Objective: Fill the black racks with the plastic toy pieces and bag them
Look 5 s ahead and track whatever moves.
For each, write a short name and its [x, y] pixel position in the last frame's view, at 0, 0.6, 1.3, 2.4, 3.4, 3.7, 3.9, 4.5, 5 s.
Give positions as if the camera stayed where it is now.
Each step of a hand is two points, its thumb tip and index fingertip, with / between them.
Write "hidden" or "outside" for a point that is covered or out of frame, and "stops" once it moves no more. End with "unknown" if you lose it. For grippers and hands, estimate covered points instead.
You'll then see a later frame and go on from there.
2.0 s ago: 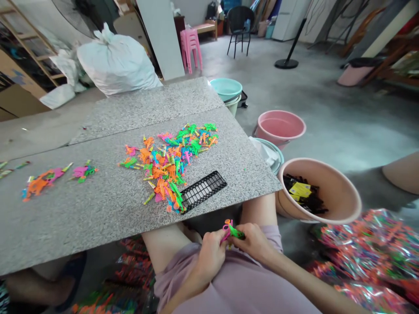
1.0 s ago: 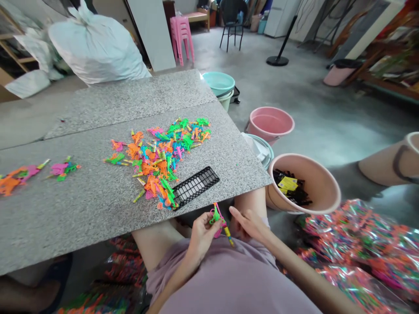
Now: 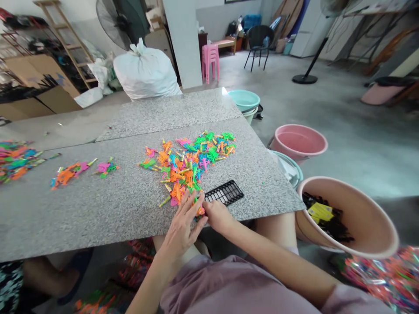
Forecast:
pink and blue toy piece: hidden hidden [209, 176] [193, 197] hidden hidden hidden hidden hidden
green toy piece: hidden hidden hidden hidden [206, 202] [198, 209] stops
blue toy piece: hidden hidden hidden hidden [206, 156] [206, 156] [206, 156] [228, 159] [200, 188]
left hand: [203, 217]/[203, 196] [199, 213]/[202, 207] [197, 214]/[201, 210] [197, 214]/[201, 208] [194, 217]/[199, 212] [200, 218]/[200, 198] [201, 215]/[201, 207] stops
right hand: [203, 214]/[202, 211] [204, 166]/[202, 167] [217, 174]/[215, 176] [194, 199]/[189, 194] [203, 216]/[204, 217] [202, 220]/[203, 218] [207, 200]/[206, 195] [229, 167]/[230, 167] [200, 196]/[194, 190]

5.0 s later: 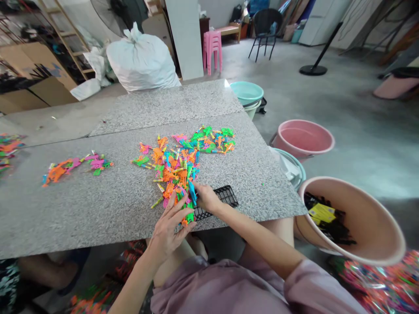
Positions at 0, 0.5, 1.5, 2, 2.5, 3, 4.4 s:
blue toy piece: [192, 193] [194, 196] [186, 198] hidden hidden hidden hidden
green and pink toy piece: hidden hidden hidden [204, 203] [200, 209] [194, 206] hidden
orange and green toy piece: hidden [225, 155] [225, 155] [225, 155] [225, 155] [225, 155] [195, 186]
left hand: [191, 222]/[193, 213] [191, 221]/[194, 212] [192, 220]/[192, 217] [189, 220]/[193, 217] [190, 220]/[195, 203] [194, 217]/[195, 197] [190, 216]/[195, 210]

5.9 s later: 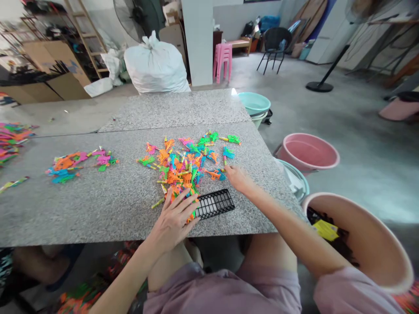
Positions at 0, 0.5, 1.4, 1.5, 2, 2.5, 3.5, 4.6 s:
orange and blue toy piece: [216, 174] [221, 192] [208, 209] [207, 214] [196, 211] [191, 214] hidden hidden
blue and green toy piece: [228, 154] [228, 154] [228, 154] [228, 154] [228, 154] [232, 168] [196, 198] [196, 197]
left hand: [197, 216]/[200, 205] [196, 217]/[201, 202] [195, 215]/[203, 197] [195, 216]/[202, 194] [201, 216]/[201, 207] [194, 219]/[198, 210] [198, 217]/[198, 213] [199, 219]/[201, 211]
right hand: [227, 171]/[223, 170] [219, 201]/[221, 194] [205, 219]/[206, 216] [204, 220]/[204, 216] [215, 174]/[220, 168] [228, 182]/[226, 184] [205, 180]/[199, 173] unknown

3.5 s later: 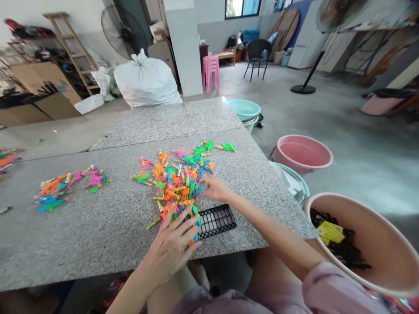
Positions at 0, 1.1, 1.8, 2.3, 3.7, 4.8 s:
orange and blue toy piece: hidden [215, 186] [211, 224] [198, 237] hidden hidden
green toy piece: [228, 147] [228, 147] [228, 147] [228, 147] hidden [199, 211]
left hand: [200, 237]/[200, 232] [201, 239]/[203, 229] [199, 237]/[204, 223] [204, 237]/[205, 228] [203, 236]/[203, 228] [203, 236]/[210, 223]

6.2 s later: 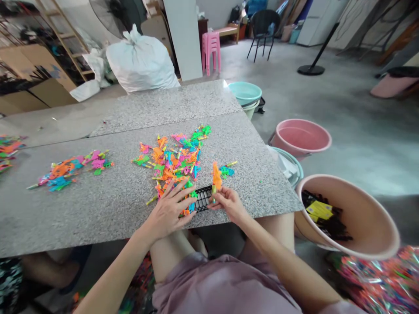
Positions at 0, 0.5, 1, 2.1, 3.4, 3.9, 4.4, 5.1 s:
orange toy piece: [217, 177] [203, 206] [209, 196] [195, 201] [184, 211] hidden hidden hidden
blue and green toy piece: [227, 171] [227, 171] [227, 171] [218, 180] [182, 190] hidden hidden hidden
green toy piece: hidden hidden hidden hidden [196, 172] [231, 171] [215, 187] [205, 205]
left hand: [193, 210]/[197, 202] [194, 210]/[198, 201] [193, 208]/[196, 204] [195, 209]/[200, 197] [187, 213]/[191, 206] [186, 213]/[191, 208] [185, 213]/[190, 207] [189, 213]/[193, 201]
right hand: [212, 193]/[213, 194] [202, 209]/[202, 205] [201, 209]/[203, 206] [209, 188]/[209, 184] [208, 174]/[202, 170] [235, 163]/[238, 164] [211, 190]/[212, 187] [198, 212]/[198, 211]

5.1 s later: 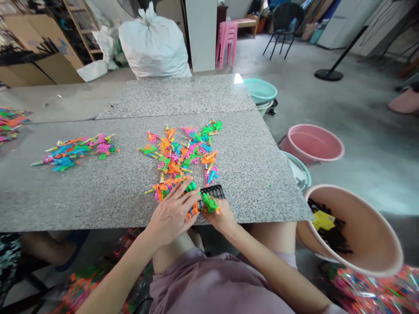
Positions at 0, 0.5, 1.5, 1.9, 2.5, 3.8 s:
green toy piece: [210, 203] [198, 202] [201, 204] hidden hidden hidden
orange toy piece: [209, 159] [209, 159] [235, 163] [208, 186] [202, 189] [198, 183]
pink and blue toy piece: [211, 175] [211, 175] [211, 175] [211, 175] [223, 179] [205, 197]
blue and pink toy piece: hidden hidden [217, 152] [217, 152] [217, 152] [218, 162]
left hand: [197, 210]/[202, 198] [201, 210]/[203, 201] [200, 213]/[205, 206] [199, 213]/[205, 206] [203, 213]/[205, 205] [205, 207]/[207, 199]
right hand: [204, 210]/[203, 208] [213, 168]/[207, 166] [227, 177]/[226, 177] [204, 191]/[202, 187] [222, 167]/[220, 170] [223, 170]/[218, 170]

